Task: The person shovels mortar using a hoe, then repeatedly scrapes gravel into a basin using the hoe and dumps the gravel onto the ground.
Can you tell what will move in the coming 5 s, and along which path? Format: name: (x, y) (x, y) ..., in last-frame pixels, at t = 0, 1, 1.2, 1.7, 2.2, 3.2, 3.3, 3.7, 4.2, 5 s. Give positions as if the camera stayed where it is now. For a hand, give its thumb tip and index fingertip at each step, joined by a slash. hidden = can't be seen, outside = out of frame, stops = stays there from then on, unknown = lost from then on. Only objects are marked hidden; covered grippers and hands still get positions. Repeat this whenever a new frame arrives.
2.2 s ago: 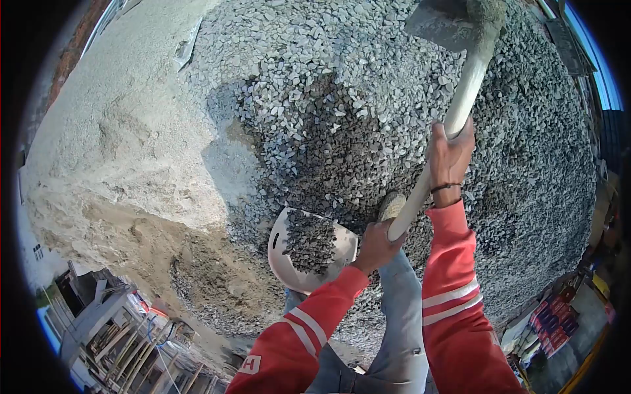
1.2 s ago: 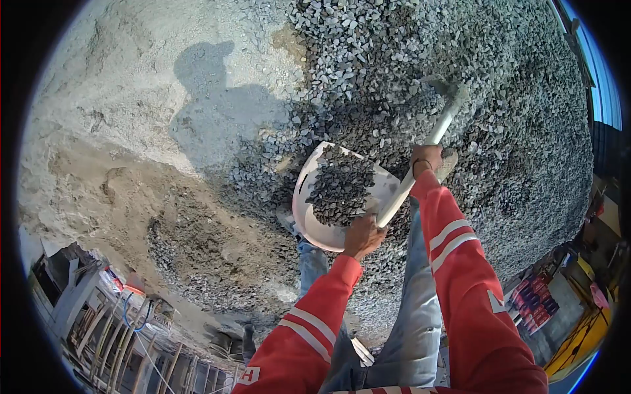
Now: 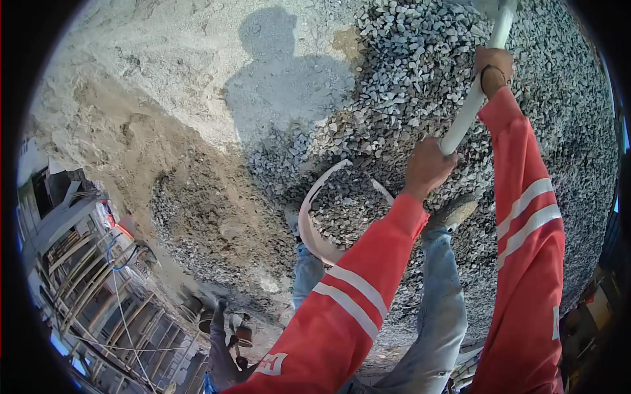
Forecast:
hoe with pale wooden handle: (496, 44) (351, 252) (387, 257) (566, 99) (499, 155) (417, 238) (488, 202) (515, 82) (463, 140) (435, 248)
left hand: (456, 147)/(445, 146) (291, 324)/(289, 322) (312, 324)/(311, 318) (519, 166)/(509, 157) (435, 230)/(428, 220) (330, 323)/(327, 312) (381, 305)/(378, 289) (486, 169)/(475, 171) (402, 239)/(393, 233) (340, 319)/(337, 309)
right hand: (481, 45)/(492, 54) (330, 260)/(336, 259) (366, 261)/(370, 262) (552, 83)/(550, 88) (476, 157)/(477, 165) (382, 256)/(387, 260) (447, 227)/(451, 231) (507, 72)/(515, 79) (439, 153)/(450, 156) (409, 262)/(415, 263)

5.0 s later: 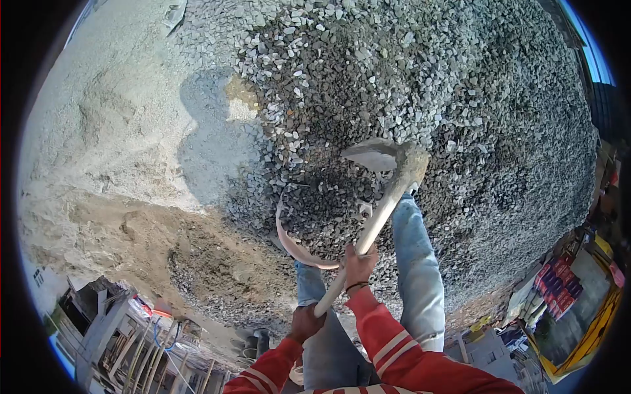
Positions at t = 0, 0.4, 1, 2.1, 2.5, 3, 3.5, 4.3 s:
hoe with pale wooden handle: (380, 217) (502, 74) (427, 150) (349, 25) (323, 73) (358, 147) (347, 254) (421, 69)
left hand: (327, 310)/(322, 302) (457, 162)/(449, 157) (368, 230)/(360, 225) (317, 169)/(310, 163) (319, 190)/(316, 190) (327, 256)/(321, 255) (294, 324)/(289, 320) (401, 204)/(392, 199)
right hand: (350, 240)/(359, 238) (483, 81)/(489, 86) (407, 158)/(412, 163) (276, 66)/(293, 60) (288, 108)/(301, 100) (330, 175)/(344, 171) (323, 263)/(328, 265) (404, 100)/(413, 96)

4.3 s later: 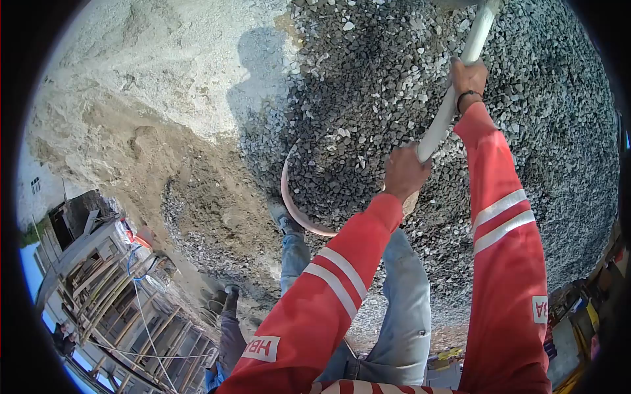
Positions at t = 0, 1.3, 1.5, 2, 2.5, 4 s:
hoe with pale wooden handle: (471, 51) (355, 228) (339, 233) (447, 151) (453, 143) (453, 143)
left hand: (425, 159)/(416, 153) (276, 287)/(273, 276) (272, 302)/(268, 290) (287, 182)/(281, 183) (288, 154)/(283, 165) (285, 168)/(288, 162)
right hand: (449, 59)/(460, 61) (321, 231)/(326, 237) (307, 245)/(313, 246) (419, 190)/(429, 185) (371, 213)/(370, 214) (361, 215)/(362, 217)

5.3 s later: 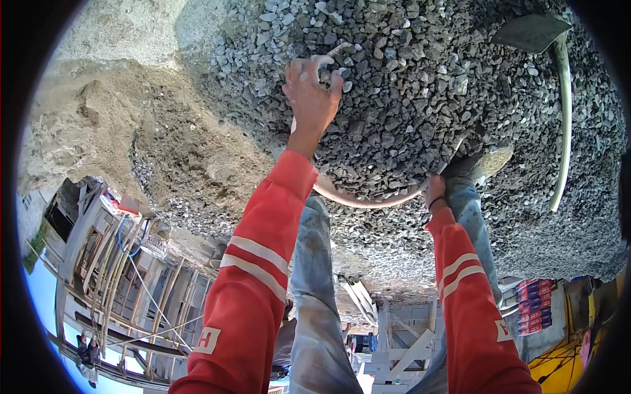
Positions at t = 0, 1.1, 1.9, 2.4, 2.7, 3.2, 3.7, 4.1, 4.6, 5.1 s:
pink plastic scoop basin: (377, 130) (379, 129) (382, 152) hidden hidden (161, 368) (177, 317) (179, 314) (192, 293) (153, 268)
left hand: (337, 74)/(323, 61) (312, 75)/(301, 70) (322, 123)/(314, 134) unknown
right hand: (428, 169)/(427, 171) (427, 168)/(423, 171) (434, 185)/(426, 187) unknown

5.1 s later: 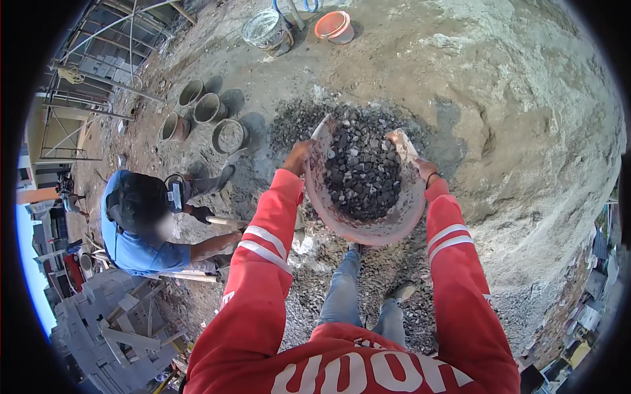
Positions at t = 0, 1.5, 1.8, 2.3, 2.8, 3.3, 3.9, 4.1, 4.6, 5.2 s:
hoe with pale wooden handle: (416, 362) (416, 362) (416, 362) (419, 360) (438, 367) (472, 338) (423, 346) (408, 347) (469, 363) (442, 353)
pink plastic scoop basin: (365, 179) (427, 337) (418, 329) (378, 312) stops
left hand: (314, 140)/(318, 144) (427, 350)/(438, 337) (427, 339)/(435, 327) (381, 311)/(389, 299) (415, 376)/(419, 366) (445, 350)/(445, 345) (393, 354)/(392, 348) (379, 355)/(378, 348) (442, 367)/(442, 364) (415, 357)/(413, 352)
right hand: (411, 155)/(415, 161) (415, 388)/(413, 385) outside (406, 366)/(411, 369) (432, 368)/(431, 370) (468, 335)/(465, 336) (417, 341)/(414, 343) (403, 342)/(401, 342) (469, 361)/(467, 362) (438, 349)/(436, 351)

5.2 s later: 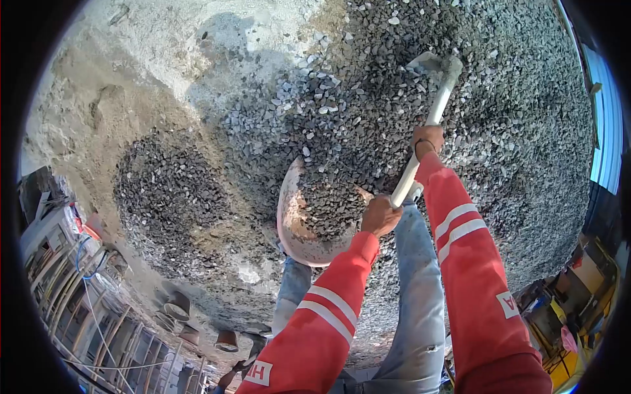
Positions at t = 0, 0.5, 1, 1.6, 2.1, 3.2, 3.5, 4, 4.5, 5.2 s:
hoe with pale wooden handle: (434, 116) (345, 251) (527, 211) (455, 194) (331, 271) (324, 199) (316, 263) (441, 95) (396, 142) (331, 275)
left hand: (400, 206)/(390, 203) (293, 298)/(288, 289) (413, 268)/(410, 255) (391, 244)/(380, 237) (285, 318)/(280, 309) (322, 274)/(314, 268) (291, 331)/(284, 323) (396, 202)/(390, 191) (379, 230)/(374, 227) (283, 341)/(277, 337)
right hand: (418, 126)/(427, 131) (340, 237)/(347, 239) (475, 204)/(478, 208) (430, 181)/(435, 186) (324, 257)/(334, 255) (337, 200)/(347, 201) (309, 271)/(315, 269) (414, 106)/(422, 105) (389, 155)/(398, 154) (305, 286)/(312, 284)

